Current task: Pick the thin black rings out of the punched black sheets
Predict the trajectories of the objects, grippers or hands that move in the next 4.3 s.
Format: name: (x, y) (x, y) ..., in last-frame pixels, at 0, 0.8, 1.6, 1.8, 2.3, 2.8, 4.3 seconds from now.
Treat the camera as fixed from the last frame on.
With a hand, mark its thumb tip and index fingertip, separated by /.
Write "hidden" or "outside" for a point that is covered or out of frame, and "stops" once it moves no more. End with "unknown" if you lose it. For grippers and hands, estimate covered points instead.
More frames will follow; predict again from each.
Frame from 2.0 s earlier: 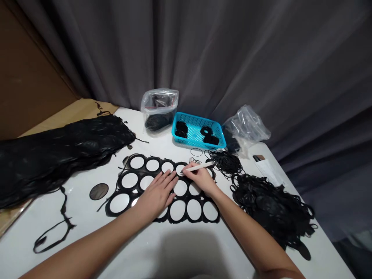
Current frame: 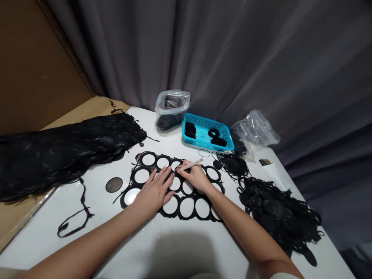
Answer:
white pen-shaped picking tool: (191, 165) (227, 150) (175, 162) (174, 163) (182, 148) (162, 155) (171, 148)
bunch of thin black rings: (180, 166) (208, 154) (164, 164) (164, 165) (182, 147) (152, 159) (155, 155)
left hand: (174, 190)/(176, 175) (172, 190)/(173, 174) (159, 188)/(161, 173) (159, 188)/(161, 173) (160, 189)/(159, 173) (149, 186)/(145, 170) (144, 196)/(142, 183)
right hand: (178, 170)/(180, 172) (210, 149)/(214, 154) (162, 168)/(167, 170) (162, 168)/(167, 171) (185, 149)/(184, 154) (150, 159)/(156, 163) (154, 154)/(163, 156)

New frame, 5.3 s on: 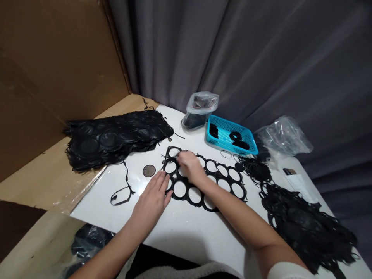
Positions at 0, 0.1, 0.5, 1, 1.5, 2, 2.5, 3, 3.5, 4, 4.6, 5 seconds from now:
white pen-shaped picking tool: (177, 160) (205, 140) (196, 165) (197, 171) (186, 174) (217, 159) (213, 173) (212, 174) (202, 175) (250, 164) (197, 186) (196, 188)
bunch of thin black rings: (177, 157) (194, 142) (189, 163) (185, 169) (184, 169) (209, 159) (201, 170) (201, 170) (199, 169) (227, 166) (192, 179) (190, 179)
left hand: (171, 190)/(170, 176) (172, 190)/(170, 176) (185, 196)/(184, 179) (183, 196)/(183, 180) (183, 196)/(184, 180) (194, 197)/(196, 181) (194, 200)/(200, 184) (195, 202)/(200, 185) (193, 201)/(199, 185) (193, 203)/(196, 188) (179, 216)/(182, 200) (178, 215)/(180, 199)
right hand: (182, 158)/(184, 164) (196, 142)/(199, 149) (187, 167)/(192, 169) (185, 174)/(190, 178) (189, 171)/(189, 177) (209, 159)/(213, 163) (200, 177)/(207, 181) (200, 177)/(206, 181) (205, 172)/(205, 179) (233, 159)/(238, 161) (184, 194)/(187, 198) (183, 195)/(186, 200)

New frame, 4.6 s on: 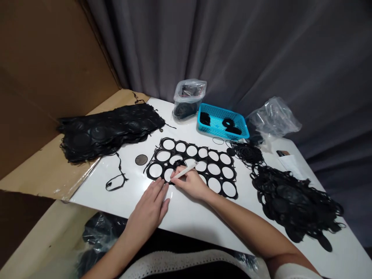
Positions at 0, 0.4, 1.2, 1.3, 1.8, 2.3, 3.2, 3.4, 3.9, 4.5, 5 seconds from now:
white pen-shaped picking tool: (184, 171) (183, 173) (186, 146) (176, 153) (167, 169) (165, 160) (198, 173) (197, 174) (236, 148) (256, 181) (261, 159)
bunch of thin black rings: (179, 165) (178, 166) (174, 158) (163, 159) (163, 163) (160, 157) (186, 170) (187, 169) (216, 147) (231, 185) (231, 154)
left hand: (169, 199)/(170, 185) (168, 198)/(169, 184) (159, 197)/(160, 184) (154, 196)/(156, 182) (153, 197)/(155, 183) (153, 195)/(156, 182) (181, 199)/(184, 186) (180, 199)/(184, 186) (178, 196)/(183, 186) (195, 194)/(204, 183) (236, 162)/(234, 152)
right hand: (172, 179)/(175, 182) (171, 180)/(174, 184) (170, 151)/(177, 154) (161, 160)/(168, 163) (154, 176)/(158, 180) (166, 159)/(166, 164) (185, 179)/(191, 183) (185, 179)/(190, 184) (217, 147)/(220, 153) (243, 185)/(242, 186) (242, 160)/(247, 164)

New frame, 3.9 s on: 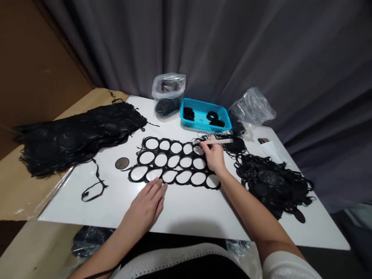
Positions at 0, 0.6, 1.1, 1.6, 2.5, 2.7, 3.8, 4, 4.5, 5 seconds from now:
white pen-shaped picking tool: (217, 142) (237, 172) (240, 151) (250, 130) (326, 185) (313, 181) (222, 149) (212, 153) (254, 133) (229, 163)
bunch of thin black rings: (199, 143) (214, 179) (213, 148) (232, 139) stops
left hand: (164, 197)/(168, 186) (179, 193)/(188, 181) (218, 156)/(216, 146) (210, 142)/(211, 139) (213, 185)/(218, 186) (210, 184)/(213, 188) (203, 168)/(209, 158) (203, 168)/(208, 158) (203, 169)/(207, 159) (203, 181)/(210, 172)
right hand: (200, 143)/(203, 149) (224, 178)/(225, 179) (224, 154)/(229, 157) (244, 131)/(245, 133) (295, 170)/(292, 173) (286, 165)/(282, 168) (211, 151)/(213, 154) (213, 150)/(211, 150) (252, 136)/(250, 137) (215, 164)/(215, 167)

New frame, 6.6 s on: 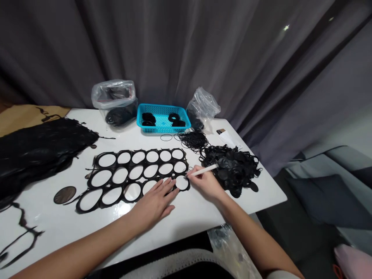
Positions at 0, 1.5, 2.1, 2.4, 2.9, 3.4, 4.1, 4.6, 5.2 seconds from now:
white pen-shaped picking tool: (202, 170) (205, 163) (190, 181) (181, 189) (174, 204) (195, 153) (178, 170) (173, 178) (187, 143)
small bunch of thin black rings: (189, 170) (182, 177) (178, 183) (169, 187) (168, 187) (178, 156) (166, 171) (165, 169) (173, 149)
left hand: (174, 203)/(180, 190) (179, 180)/(181, 158) (163, 202)/(166, 194) (161, 212)/(166, 197) (158, 211)/(165, 197) (161, 205)/(166, 189) (164, 198)/(166, 181) (162, 198)/(167, 182) (164, 183)/(166, 169)
right hand: (189, 174)/(191, 177) (188, 171)/(195, 172) (175, 185)/(179, 188) (168, 194)/(170, 197) (170, 198)/(166, 197) (181, 157)/(186, 160) (167, 176)/(167, 179) (172, 174)/(168, 173) (173, 147)/(179, 148)

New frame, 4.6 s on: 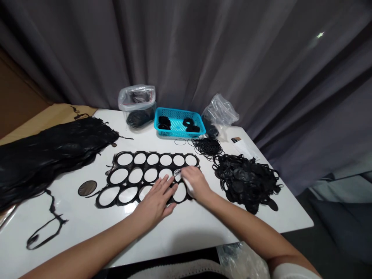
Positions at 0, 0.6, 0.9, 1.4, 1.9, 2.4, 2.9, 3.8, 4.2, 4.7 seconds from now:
white pen-shaped picking tool: (186, 182) (203, 148) (192, 158) (191, 164) (194, 154) (191, 158) (191, 158) (191, 164) (199, 136) (184, 149)
small bunch of thin black rings: (178, 172) (187, 153) (180, 160) (178, 173) (183, 156) (179, 158) (178, 158) (179, 159) (198, 139) (171, 156)
left hand: (174, 201)/(179, 186) (177, 186)/(179, 172) (176, 184)/(178, 170) (173, 173)/(176, 174) (178, 183)/(179, 169) (177, 183)/(179, 171) (176, 184)/(179, 170) (176, 184)/(179, 169) (175, 184)/(179, 170) (166, 185)/(166, 171)
right hand: (185, 178)/(181, 176) (189, 151)/(194, 152) (180, 163)/(185, 165) (181, 176)/(186, 174) (181, 158)/(186, 161) (180, 162)/(183, 165) (180, 163)/(183, 165) (180, 166)/(182, 169) (202, 138)/(200, 142) (171, 154)/(177, 155)

